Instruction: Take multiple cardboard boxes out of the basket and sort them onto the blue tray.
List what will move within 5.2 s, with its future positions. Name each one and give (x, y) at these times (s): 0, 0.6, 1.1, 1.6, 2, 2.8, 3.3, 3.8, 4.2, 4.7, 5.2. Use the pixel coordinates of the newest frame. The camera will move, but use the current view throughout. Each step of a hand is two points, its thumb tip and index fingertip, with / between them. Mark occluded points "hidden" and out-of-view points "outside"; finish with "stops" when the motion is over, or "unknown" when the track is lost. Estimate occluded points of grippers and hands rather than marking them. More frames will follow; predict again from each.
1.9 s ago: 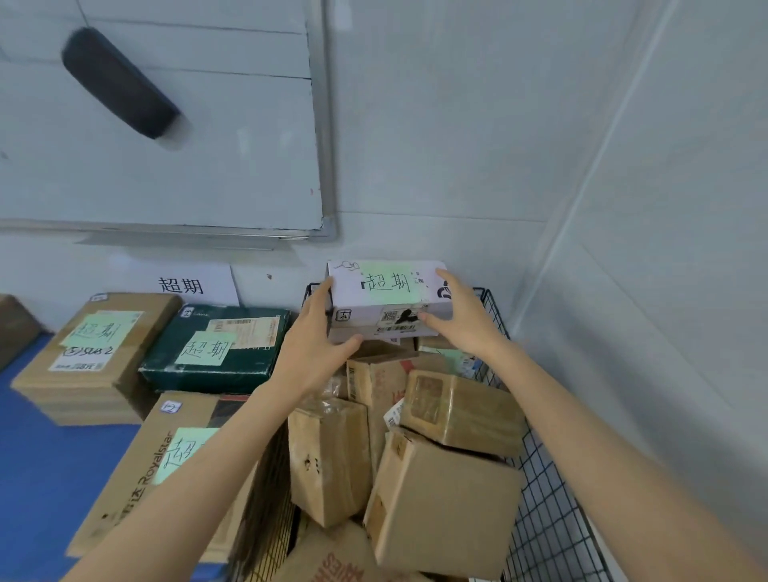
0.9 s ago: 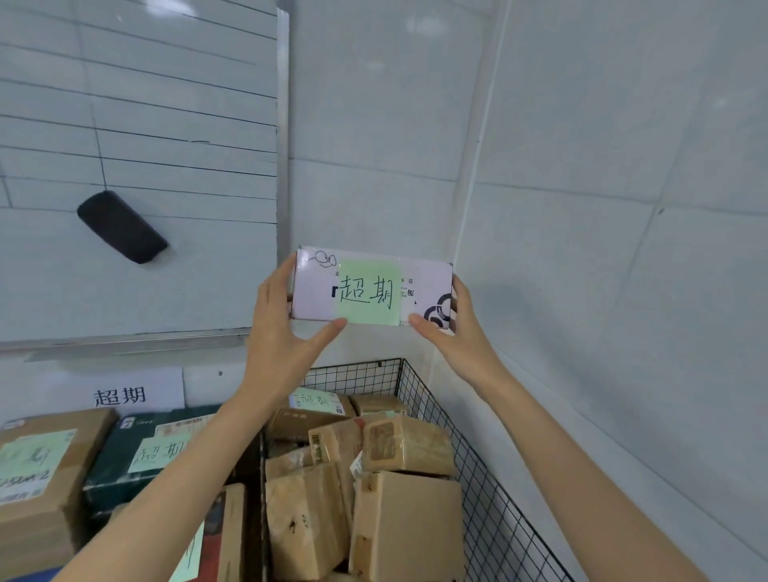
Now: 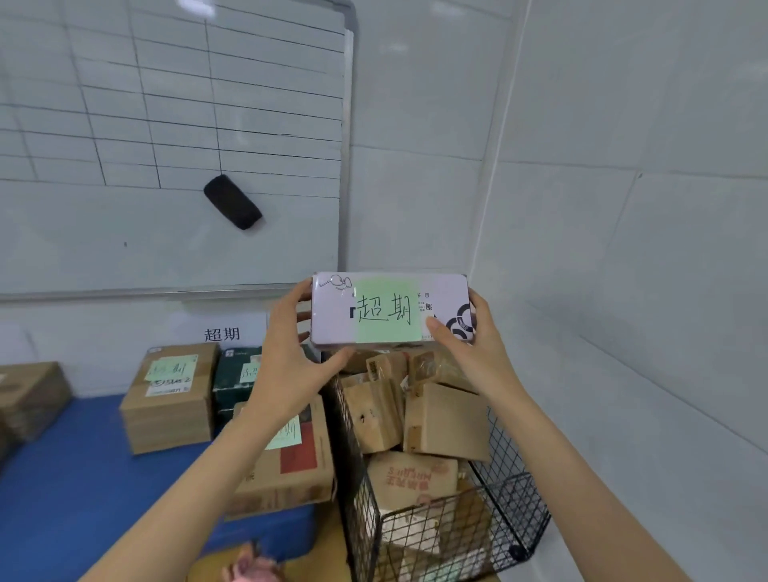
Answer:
white printed box with green note: (390, 308) (214, 340) (125, 392) (144, 444) (165, 456) (155, 455) stops
left hand: (362, 347)/(314, 279) (137, 402)/(81, 321) (30, 438)/(9, 370) (61, 471)/(71, 414) (90, 473)/(101, 425) (93, 425)/(104, 386) (197, 412)/(200, 372) (376, 431)/(361, 379) (432, 405)/(411, 356) (438, 376)/(418, 340) (448, 381)/(438, 338)
right hand: (427, 322)/(453, 285) (246, 347)/(277, 300) (150, 384)/(180, 346) (189, 400)/(210, 369) (200, 399)/(221, 371) (204, 406)/(224, 373) (302, 369)/(320, 335) (472, 402)/(481, 363) (509, 405)/(518, 369) (487, 369)/(488, 338) (472, 367)/(472, 337)

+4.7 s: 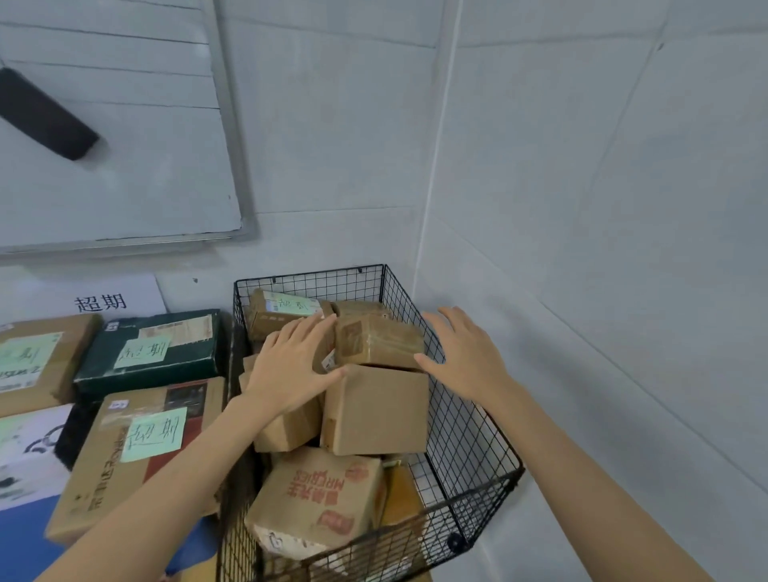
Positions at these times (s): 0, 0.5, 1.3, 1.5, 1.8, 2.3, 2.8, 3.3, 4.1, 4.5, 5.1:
small taped cardboard box marked 2-4: (380, 342) (387, 343) (364, 308) (357, 290) (353, 271) (343, 259) (342, 246) (352, 250) (212, 367) outside hidden
left hand: (350, 364)/(332, 312) (377, 359)/(369, 304) (346, 332)/(325, 278) (332, 325)/(308, 263) (316, 309)/(292, 237) (322, 291)/(285, 233) (321, 306)/(282, 244) (318, 316)/(271, 242) (236, 500)/(109, 409) outside unknown
right hand: (417, 351)/(425, 308) (407, 341)/(412, 301) (394, 323)/(401, 268) (385, 310)/(397, 248) (382, 284)/(393, 230) (367, 281)/(390, 225) (383, 247)/(394, 213) (400, 255)/(417, 214) (281, 338)/(296, 272) outside unknown

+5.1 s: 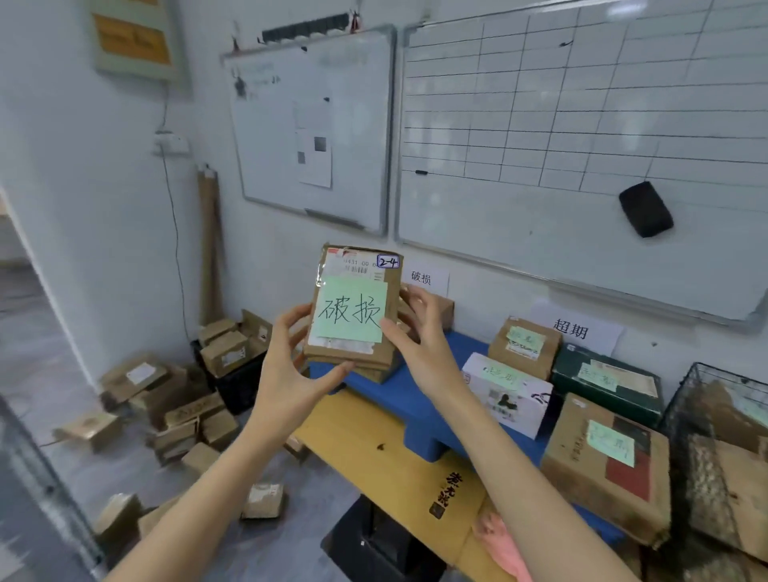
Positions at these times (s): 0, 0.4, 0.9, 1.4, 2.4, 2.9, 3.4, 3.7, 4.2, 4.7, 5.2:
small taped cardboard box marked 2-4: (354, 308) (294, 290) (303, 252) (351, 253) (382, 265) (385, 265) (383, 265) (383, 265) hidden hidden hidden
left hand: (361, 363)/(318, 307) (296, 334)/(267, 292) (299, 273)/(283, 250) (341, 269)/(336, 251) (352, 273)/(358, 269) (356, 278)/(362, 271) (369, 270)/(376, 260) (405, 273)/(417, 261) (509, 338)/(537, 319) (682, 488)/(743, 443) outside
right hand: (381, 322)/(399, 289) (309, 309)/(328, 274) (312, 262)/(328, 243) (355, 267)/(371, 252) (384, 273)/(401, 267) (384, 279)/(394, 267) (392, 275)/(406, 264) (429, 284)/(447, 272) (550, 369)/(600, 356) outside outside

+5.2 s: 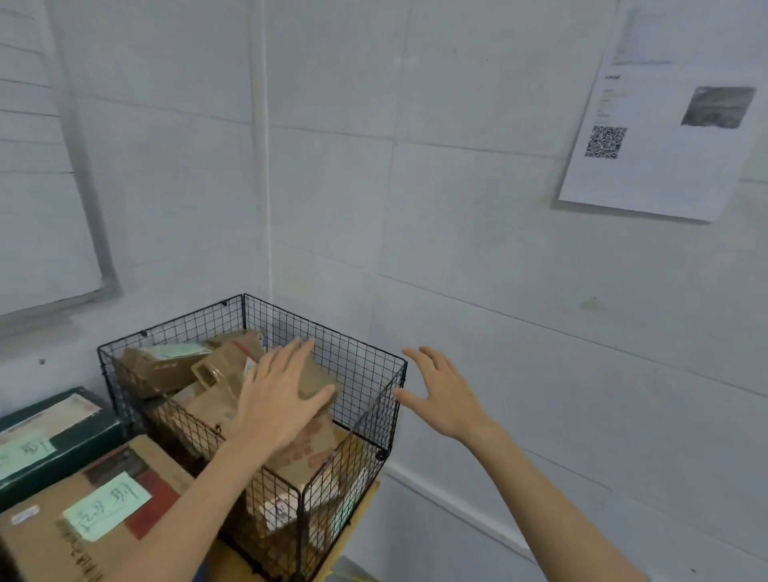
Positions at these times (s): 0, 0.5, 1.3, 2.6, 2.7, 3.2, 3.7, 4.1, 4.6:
brown cardboard box marked 1-4: (314, 379) (314, 379) (294, 384) (271, 329) (264, 313) (241, 274) (235, 258) (234, 257) (225, 260)
left hand: (337, 381)/(312, 333) (292, 342)/(264, 309) (316, 384)/(281, 347) (275, 355)/(247, 311) (272, 340)/(234, 292) (249, 299)/(191, 258) (247, 286)/(194, 252) (256, 276)/(203, 232) (232, 283)/(174, 253)
right hand: (393, 385)/(405, 345) (331, 369)/(329, 330) (323, 393)/(297, 359) (300, 346)/(294, 292) (294, 334)/(291, 277) (283, 275)/(280, 239) (281, 265)/(284, 236) (275, 271)/(276, 231) (274, 262)/(278, 227)

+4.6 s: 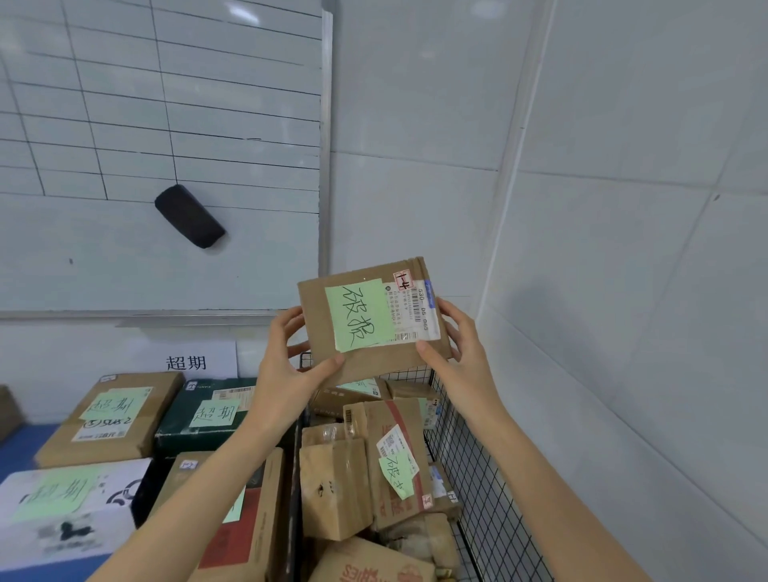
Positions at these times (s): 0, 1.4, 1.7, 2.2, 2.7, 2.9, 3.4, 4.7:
brown cardboard box marked 1-4: (374, 320) (281, 337) (174, 355) outside outside outside outside outside
left hand: (346, 355)/(305, 305) (263, 406)/(217, 365) (162, 438)/(90, 399) outside unknown
right hand: (416, 343)/(438, 301) (278, 375)/(331, 293) (173, 414)/(239, 301) outside unknown

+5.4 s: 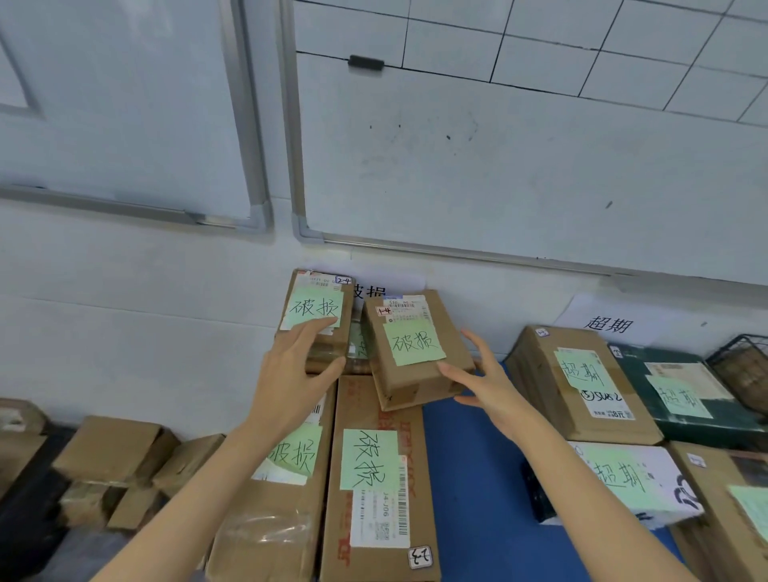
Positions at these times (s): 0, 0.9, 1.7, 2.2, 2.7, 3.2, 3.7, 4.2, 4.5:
brown cardboard box marked 1-4: (414, 346) (417, 355) (403, 328) (402, 330) (402, 330) hidden hidden hidden hidden
left hand: (342, 356)/(337, 316) (363, 372)/(353, 330) (336, 378)/(325, 330) (391, 364)/(383, 317) (707, 485)/(688, 414) outside outside outside outside
right hand: (436, 364)/(457, 327) (437, 395)/(435, 343) (434, 358)/(431, 324) (466, 345)/(475, 308) outside outside outside outside outside

